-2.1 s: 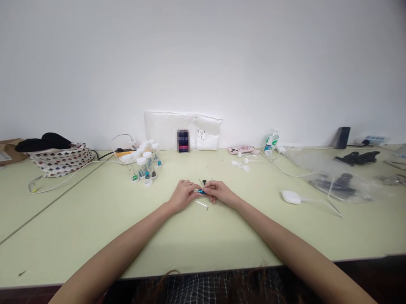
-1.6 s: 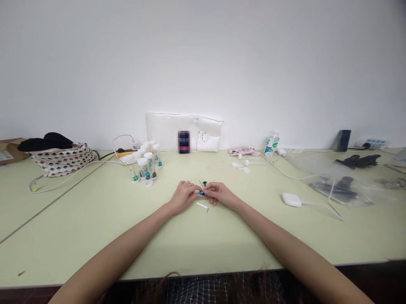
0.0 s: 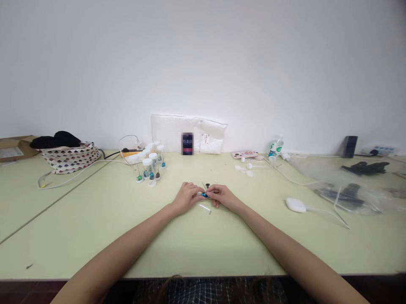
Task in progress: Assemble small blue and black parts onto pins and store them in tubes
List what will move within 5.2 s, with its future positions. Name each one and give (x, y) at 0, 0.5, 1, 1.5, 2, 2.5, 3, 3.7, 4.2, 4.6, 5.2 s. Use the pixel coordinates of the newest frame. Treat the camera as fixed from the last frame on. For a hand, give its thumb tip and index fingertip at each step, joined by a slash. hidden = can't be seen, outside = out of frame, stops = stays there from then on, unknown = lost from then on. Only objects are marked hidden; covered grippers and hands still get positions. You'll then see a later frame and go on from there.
blue part on a metal pin: (204, 195) (206, 195) (205, 196) (205, 195) (205, 195) (207, 195) (206, 195) (206, 195) (206, 195) (206, 195) (204, 184)
left hand: (206, 198)/(205, 194) (206, 198)/(206, 194) (206, 198)/(206, 194) (206, 197)/(206, 194) (206, 197)/(205, 194) (206, 198)/(207, 194) (206, 198)/(205, 194) (206, 197)/(206, 194) (206, 197)/(206, 195) (206, 198)/(206, 194) (233, 220)/(241, 201)
right hand: (209, 193)/(207, 195) (210, 191)/(208, 196) (209, 193)/(207, 195) (209, 192)/(207, 195) (209, 193)/(207, 196) (210, 190)/(208, 196) (209, 193)/(207, 195) (210, 191)/(208, 195) (210, 191)/(208, 195) (210, 191)/(208, 196) (209, 183)/(209, 184)

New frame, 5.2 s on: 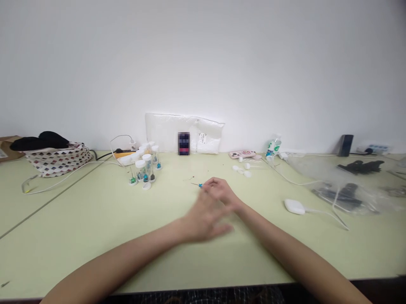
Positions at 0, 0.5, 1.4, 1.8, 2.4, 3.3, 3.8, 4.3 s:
blue part on a metal pin: (200, 186) (202, 188) (204, 192) (201, 192) (198, 196) (198, 198) stops
left hand: (231, 226)/(239, 205) (256, 201)/(249, 185) (191, 194)/(195, 185) (195, 193)/(199, 191) (195, 194)/(198, 194) (197, 199)/(200, 198) stops
right hand: (206, 185)/(205, 186) (207, 186)/(207, 185) (209, 193)/(208, 191) (207, 195)/(206, 192) (204, 195)/(203, 194) (203, 195)/(202, 197) stops

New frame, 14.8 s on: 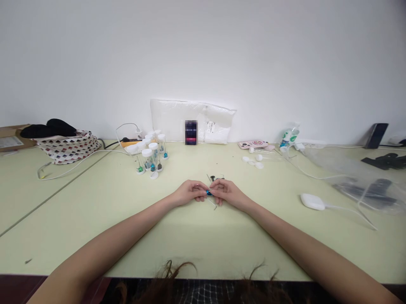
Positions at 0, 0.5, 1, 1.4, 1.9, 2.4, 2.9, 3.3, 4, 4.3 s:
clear plastic tube with white base: (266, 159) (266, 159) (266, 159) (266, 159) (266, 159) (266, 159) (261, 152) (259, 148) (190, 168) (179, 165)
left hand: (207, 193)/(210, 191) (207, 193)/(210, 192) (206, 192)/(210, 191) (207, 192)/(210, 191) (203, 184)/(204, 185) (203, 182)/(205, 183) (208, 187)/(210, 188) (212, 188)/(214, 190) (194, 168)/(202, 170) (188, 174)/(186, 176)
right hand: (214, 190)/(212, 189) (213, 189)/(211, 190) (213, 189)/(210, 189) (213, 190)/(210, 189) (213, 191)/(213, 189) (238, 163)/(237, 162) (258, 158)/(258, 156) (252, 149)/(252, 148) (201, 198)/(193, 183) (215, 181)/(216, 170)

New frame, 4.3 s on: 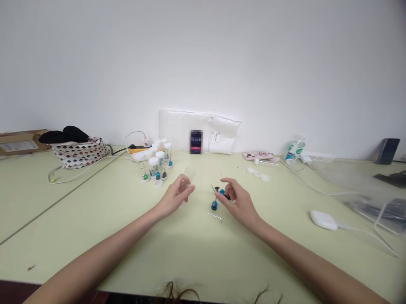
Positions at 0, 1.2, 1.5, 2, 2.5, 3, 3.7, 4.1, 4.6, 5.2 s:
blue part on a metal pin: (214, 205) (218, 198) (204, 205) (202, 206) (199, 208) (196, 208) (182, 205) (180, 202) (182, 205) (190, 214)
small white stick with dark tip: (215, 216) (215, 216) (215, 216) (215, 216) (215, 216) (215, 216) (215, 216) (212, 219) (217, 192) (206, 189)
clear plastic tube with white base: (187, 179) (198, 203) (197, 208) (197, 209) (199, 209) (194, 212) (189, 200) (187, 196) (191, 202) (195, 203)
left hand: (193, 185)/(191, 187) (200, 209)/(201, 199) (203, 212)/(204, 201) (204, 214)/(204, 204) (204, 214)/(205, 202) (196, 203)/(198, 198) (192, 193)/(191, 193) (188, 188)/(188, 189) (192, 195)/(192, 195) (199, 205)/(204, 204)
right hand: (220, 194)/(221, 183) (234, 181)/(235, 196) (220, 194)/(218, 202) (219, 197)/(215, 198) (219, 198)/(220, 199) (219, 204)/(213, 201) (225, 200)/(220, 196) (219, 216)/(220, 219) (229, 195)/(225, 198) (240, 181)/(237, 175)

